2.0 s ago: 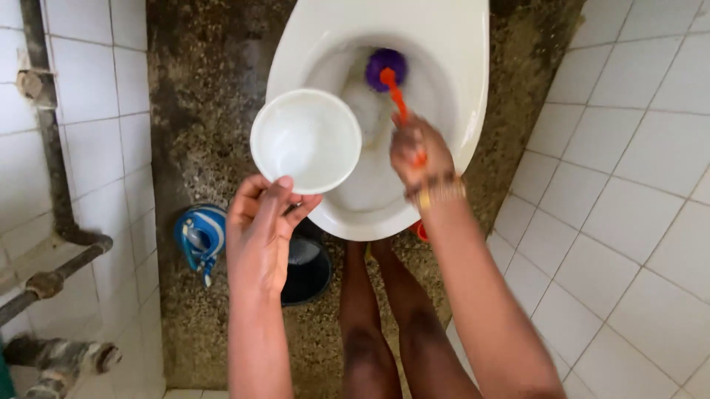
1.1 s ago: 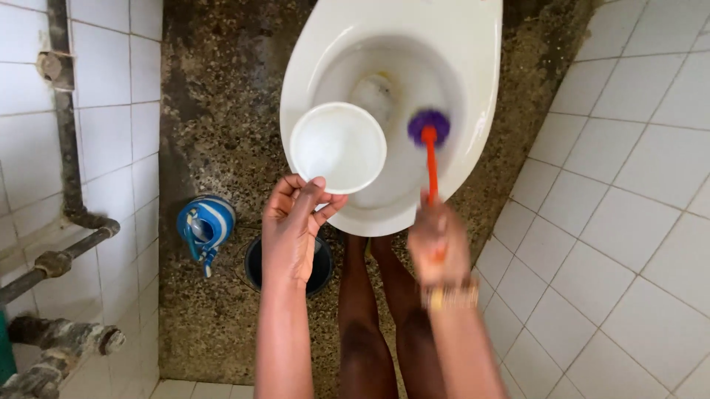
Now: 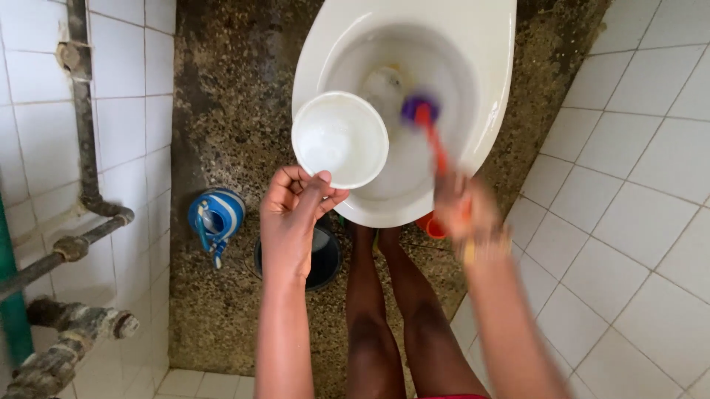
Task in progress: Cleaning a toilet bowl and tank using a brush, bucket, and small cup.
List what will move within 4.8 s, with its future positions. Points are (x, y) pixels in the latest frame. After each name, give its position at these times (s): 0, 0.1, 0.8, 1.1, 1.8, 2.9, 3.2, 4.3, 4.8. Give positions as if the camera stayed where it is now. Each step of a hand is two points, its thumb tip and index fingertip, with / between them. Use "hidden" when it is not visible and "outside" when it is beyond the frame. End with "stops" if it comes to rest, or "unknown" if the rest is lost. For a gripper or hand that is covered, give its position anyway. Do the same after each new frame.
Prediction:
white plastic cup: (339, 140) (343, 135) (339, 139) (335, 149) (338, 142) (321, 142) (324, 136) (308, 148) (308, 149)
orange toilet brush with purple bristles: (436, 146) (445, 96) (411, 155) (397, 182) (396, 155) (392, 140) (384, 171) (400, 86) (387, 105)
left hand: (323, 172)/(317, 176) (323, 172)/(318, 176) (322, 180)/(317, 186) (320, 181)/(316, 183) (318, 181)/(314, 183) (303, 181)/(298, 185) (305, 180)/(300, 184) (294, 190)/(291, 191) (295, 188)/(291, 192)
right hand: (455, 152)/(440, 141) (450, 133)/(439, 132) (426, 198)/(430, 175) (444, 214)/(437, 190) (405, 184)/(410, 183) (398, 172)/(405, 171) (394, 195)/(403, 179) (406, 151)/(406, 139) (409, 185)/(410, 153)

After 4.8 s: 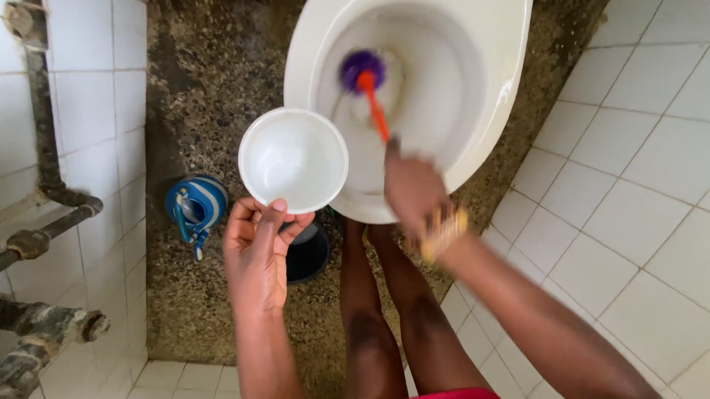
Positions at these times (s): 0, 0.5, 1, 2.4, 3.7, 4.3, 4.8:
white plastic cup: (293, 160) (286, 162) (283, 274) (276, 245) (273, 145) (334, 173) (365, 157)
orange toilet brush with purple bristles: (377, 112) (368, 152) (372, 170) (272, 243) (356, 197) (396, 201) (425, 97)
left hand: (279, 203)/(274, 207) (302, 210)/(291, 211) (277, 294)/(268, 276) (280, 272)/(274, 263) (265, 188)/(247, 195) (339, 205)/(329, 197) (345, 189)/(333, 189)
right hand: (400, 197)/(400, 163) (405, 210)/(405, 188) (392, 210)/(394, 192) (308, 298)/(303, 275) (403, 251)/(404, 238) (447, 218)/(437, 202) (436, 121)/(451, 128)

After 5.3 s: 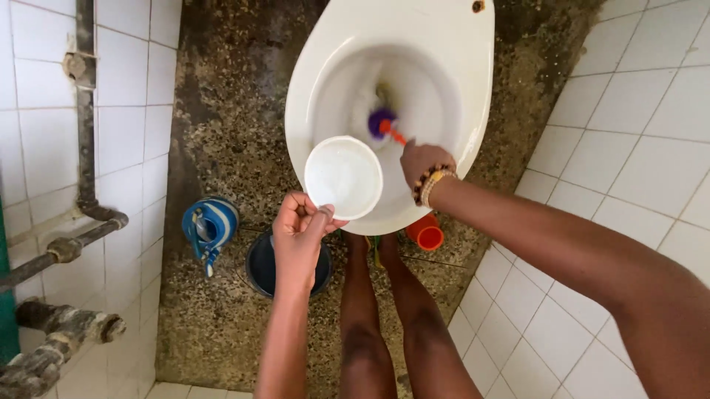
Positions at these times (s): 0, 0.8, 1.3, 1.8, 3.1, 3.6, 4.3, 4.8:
white plastic cup: (343, 177) (322, 187) (321, 186) (317, 179) (324, 182) (343, 172) (325, 176) (325, 198)
orange toilet brush with purple bristles: (396, 135) (396, 125) (386, 145) (382, 109) (392, 104) (378, 127) (375, 151) (374, 119)
left hand: (326, 206)/(317, 208) (307, 217)/(300, 221) (304, 219)/(296, 223) (302, 219)/(295, 222) (308, 213)/(299, 217) (336, 200)/(326, 202) (311, 215)/(303, 215) (312, 232)/(306, 234)
right hand: (420, 162)/(419, 134) (426, 150)/(423, 117) (404, 169)/(412, 166) (390, 110)/(392, 114) (398, 128)/(399, 126) (384, 142)/(382, 143) (387, 180)/(389, 172) (389, 150)/(399, 150)

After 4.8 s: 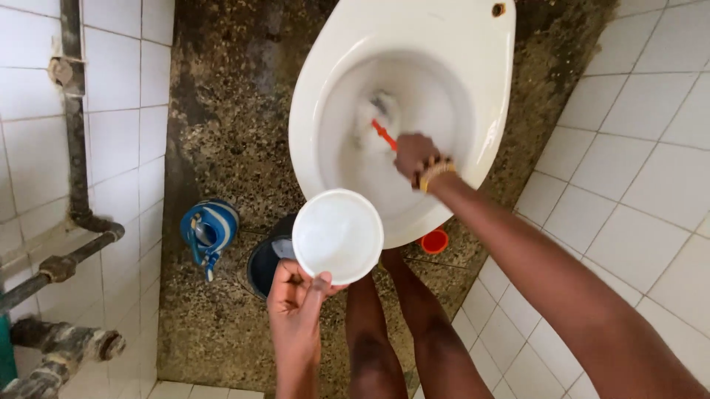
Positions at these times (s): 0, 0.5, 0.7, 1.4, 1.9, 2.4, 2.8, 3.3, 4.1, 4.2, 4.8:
white plastic cup: (337, 236) (333, 249) (345, 252) (339, 255) (347, 257) (347, 261) (332, 266) (336, 264) (343, 269) stops
orange toilet brush with purple bristles: (385, 135) (391, 153) (391, 133) (388, 152) (392, 174) (398, 126) (394, 172) (383, 141) (374, 121) (374, 135) (386, 107)
left hand: (324, 274)/(317, 276) (320, 283)/(313, 287) (329, 291)/(323, 292) (327, 298)/(319, 298) (330, 296)/(322, 296) (329, 303)/(319, 303) (317, 305)/(309, 305) (321, 304)/(310, 304) (325, 308)/(312, 311) stops
right hand: (401, 168)/(412, 167) (405, 158)/(405, 165) (386, 164)/(395, 164) (400, 178)/(409, 179) (432, 206)/(428, 181) (418, 169)/(417, 159) (426, 204)/(423, 160) (405, 192)/(408, 181) (397, 182)/(394, 166) (400, 190)/(398, 176) (411, 104)/(414, 105)

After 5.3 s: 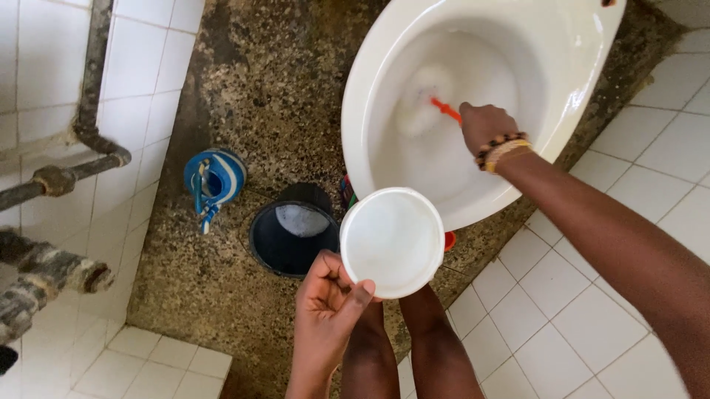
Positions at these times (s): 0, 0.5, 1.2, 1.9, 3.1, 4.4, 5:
white plastic cup: (392, 242) (384, 243) (395, 241) (400, 242) (437, 201) (408, 154) (536, 18)
orange toilet brush with purple bristles: (447, 110) (439, 107) (440, 99) (440, 133) (493, 170) (464, 149) (524, 116)
left hand: (370, 281)/(355, 281) (362, 279)/(347, 281) (370, 284)/(353, 284) (379, 276)/(363, 275) (427, 238)/(413, 237) (404, 178)/(391, 180) (506, 70)/(518, 57)
right hand: (465, 123)/(469, 122) (463, 119)/(462, 118) (454, 116)/(458, 116) (459, 160)/(464, 162) (534, 232)/(526, 205) (506, 180)/(498, 178) (548, 141)/(518, 152)

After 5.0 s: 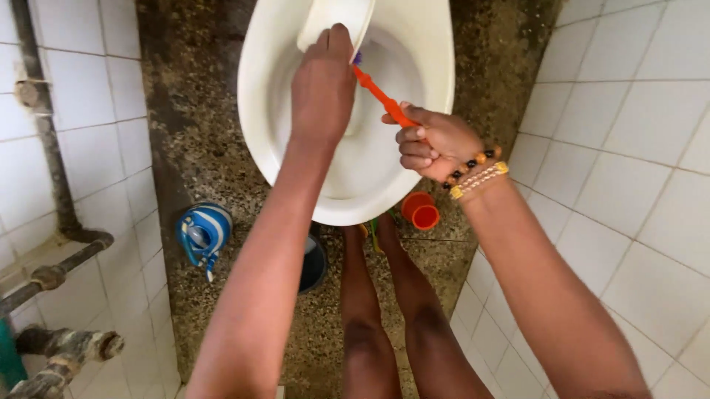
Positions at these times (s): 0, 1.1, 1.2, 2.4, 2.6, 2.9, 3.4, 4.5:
white plastic cup: (336, 20) (259, 100) (256, 109) (260, 166) (261, 167) (258, 167) (255, 174) (242, 189)
orange toilet brush with purple bristles: (380, 95) (390, 95) (397, 122) (363, 85) (352, 90) (354, 101) (348, 102) (338, 131)
left hand: (340, 67)/(337, 56) (286, 141)/(273, 145) (282, 147)/(272, 151) (275, 209)/(259, 212) (276, 207)/(261, 210) (274, 209)/(259, 213) (271, 219)/(255, 222) (253, 232)/(240, 237)
right hand: (409, 109)/(391, 127) (432, 132)/(428, 135) (431, 146)/(426, 155) (375, 99)/(374, 105) (362, 82)/(371, 85) (377, 112)/(381, 115) (375, 137)/(371, 133) (375, 161)/(379, 148)

